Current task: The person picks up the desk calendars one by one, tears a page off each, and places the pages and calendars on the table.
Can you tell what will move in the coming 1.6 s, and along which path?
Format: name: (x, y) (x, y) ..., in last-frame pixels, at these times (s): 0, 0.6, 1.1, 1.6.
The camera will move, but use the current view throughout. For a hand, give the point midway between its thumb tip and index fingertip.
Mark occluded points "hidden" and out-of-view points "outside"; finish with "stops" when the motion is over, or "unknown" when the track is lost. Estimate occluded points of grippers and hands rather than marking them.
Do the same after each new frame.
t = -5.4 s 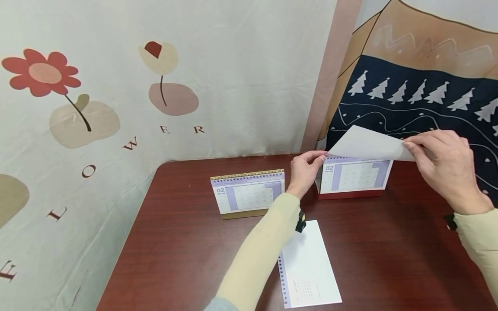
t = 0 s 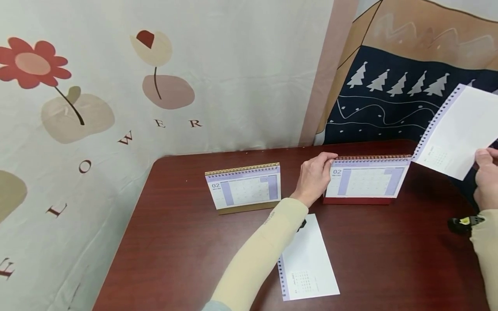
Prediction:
white calendar page with purple punched edge: (461, 132) (463, 140) (419, 192) (388, 232)
right hand: (480, 148) (484, 160) (439, 201) (413, 229)

